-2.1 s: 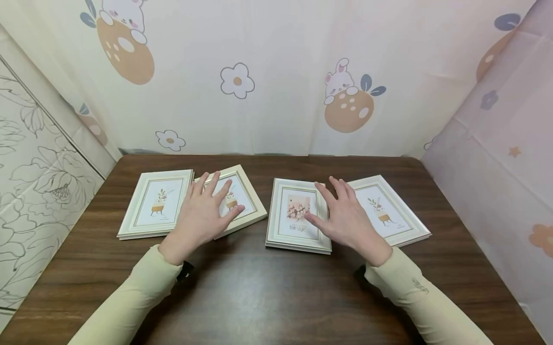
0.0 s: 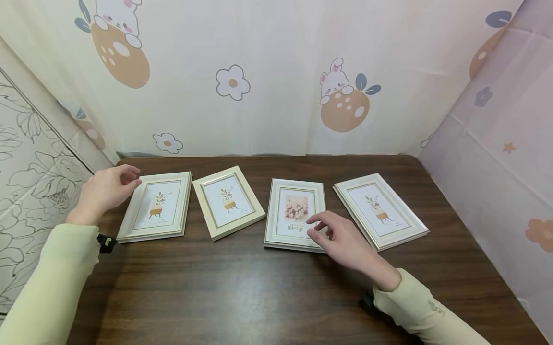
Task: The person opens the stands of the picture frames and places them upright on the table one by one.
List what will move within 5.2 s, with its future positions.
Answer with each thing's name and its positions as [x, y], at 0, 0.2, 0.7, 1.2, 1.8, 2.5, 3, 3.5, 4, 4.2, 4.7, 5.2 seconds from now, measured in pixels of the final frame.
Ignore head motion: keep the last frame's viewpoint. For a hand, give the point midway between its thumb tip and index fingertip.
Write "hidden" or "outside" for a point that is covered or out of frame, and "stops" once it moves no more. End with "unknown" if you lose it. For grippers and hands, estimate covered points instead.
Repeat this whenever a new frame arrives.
white picture frame with plant print: [157, 205] [157, 205] [157, 205] [157, 205] [156, 205] [147, 200] [144, 199] [141, 200] [141, 202] [143, 200] [152, 190] [166, 192]
left hand: [147, 175] [145, 177] [146, 181] [147, 184] [142, 182] [130, 171] [124, 165] [116, 163] [108, 164] [108, 164] [115, 151] [129, 145]
right hand: [316, 228] [314, 230] [314, 236] [313, 238] [315, 237] [323, 225] [332, 214] [331, 222] [329, 228] [328, 229] [328, 220] [323, 225]

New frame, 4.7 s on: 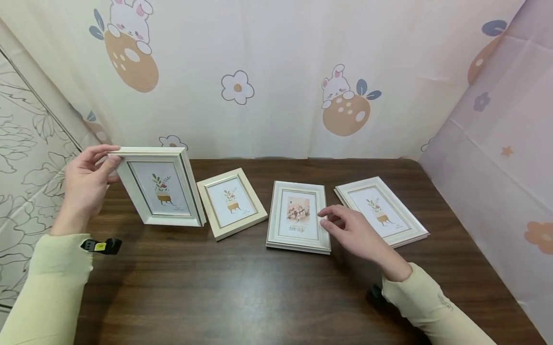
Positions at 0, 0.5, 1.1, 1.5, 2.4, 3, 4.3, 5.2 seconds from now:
white picture frame with plant print: [161, 188] [175, 188] [193, 203] [199, 220] [217, 230] [220, 234] [218, 237] [215, 240]
left hand: [125, 151] [138, 145] [162, 151] [176, 157] [202, 165] [206, 170] [204, 174] [204, 177]
right hand: [329, 220] [324, 225] [310, 245] [299, 247] [257, 229] [237, 232] [245, 232] [251, 233]

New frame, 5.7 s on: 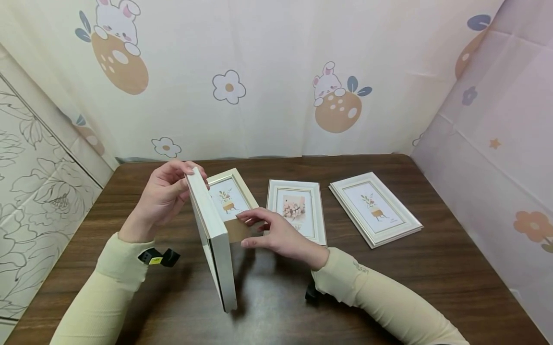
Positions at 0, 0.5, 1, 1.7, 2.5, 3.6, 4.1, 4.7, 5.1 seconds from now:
white picture frame with plant print: [213, 240] [206, 231] [201, 218] [180, 197] [152, 175] [145, 169] stops
left hand: [198, 178] [185, 175] [171, 174] [143, 161] [108, 148] [105, 147] [102, 149] [124, 152] [166, 165]
right hand: [247, 231] [259, 227] [286, 223] [314, 220] [328, 208] [326, 221] [322, 229] [320, 233] [325, 229]

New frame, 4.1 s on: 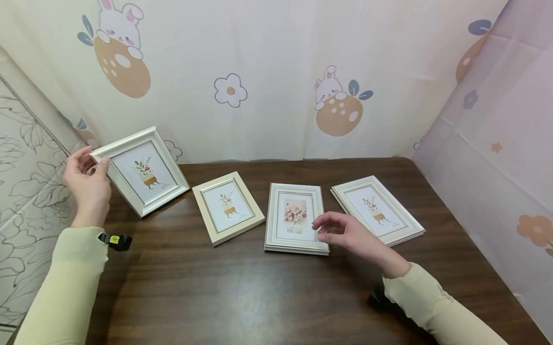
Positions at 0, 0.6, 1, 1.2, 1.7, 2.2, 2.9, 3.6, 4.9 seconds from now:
left hand: [103, 152] [126, 155] [167, 168] [181, 175] [195, 179] [206, 187] [207, 187] [210, 190] [208, 179]
right hand: [325, 232] [322, 236] [328, 233] [335, 225] [352, 210] [347, 214] [336, 230] [333, 230] [338, 224]

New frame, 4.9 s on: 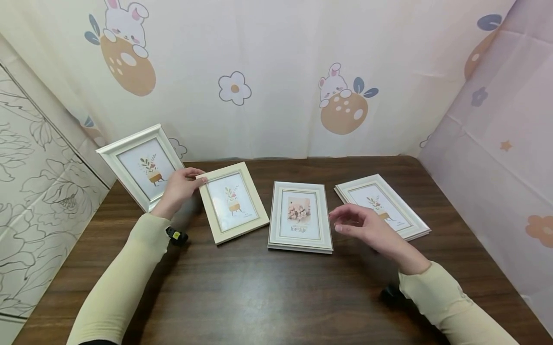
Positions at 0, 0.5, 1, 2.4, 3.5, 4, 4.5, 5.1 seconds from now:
cream wooden picture frame with plant print: [232, 201] [232, 199] [232, 198] [228, 190] [232, 200] [233, 209] [236, 218] [236, 223]
left hand: [212, 177] [211, 169] [212, 164] [197, 153] [199, 157] [205, 163] [209, 167] [211, 169]
right hand: [342, 223] [356, 213] [366, 209] [338, 237] [324, 239] [313, 234] [297, 223] [275, 224]

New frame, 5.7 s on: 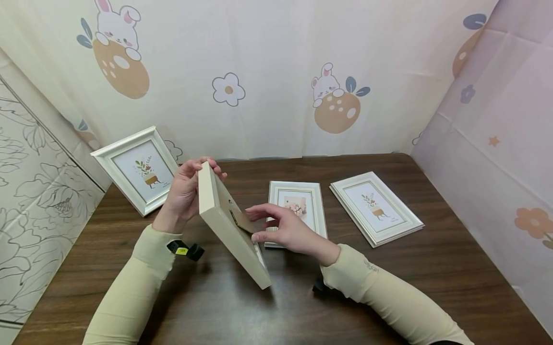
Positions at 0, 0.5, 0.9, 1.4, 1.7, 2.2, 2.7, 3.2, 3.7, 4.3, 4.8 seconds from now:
cream wooden picture frame with plant print: [232, 226] [231, 228] [222, 234] [219, 233] [219, 232] [220, 228] [220, 219] [223, 204] [224, 182] [216, 174] [216, 173]
left hand: [208, 170] [205, 172] [206, 176] [206, 174] [207, 174] [201, 172] [196, 171] [200, 164] [202, 149] [194, 144] [189, 142]
right hand: [257, 226] [255, 228] [258, 232] [263, 225] [263, 225] [266, 226] [291, 227] [311, 228] [323, 218] [327, 215] [333, 214]

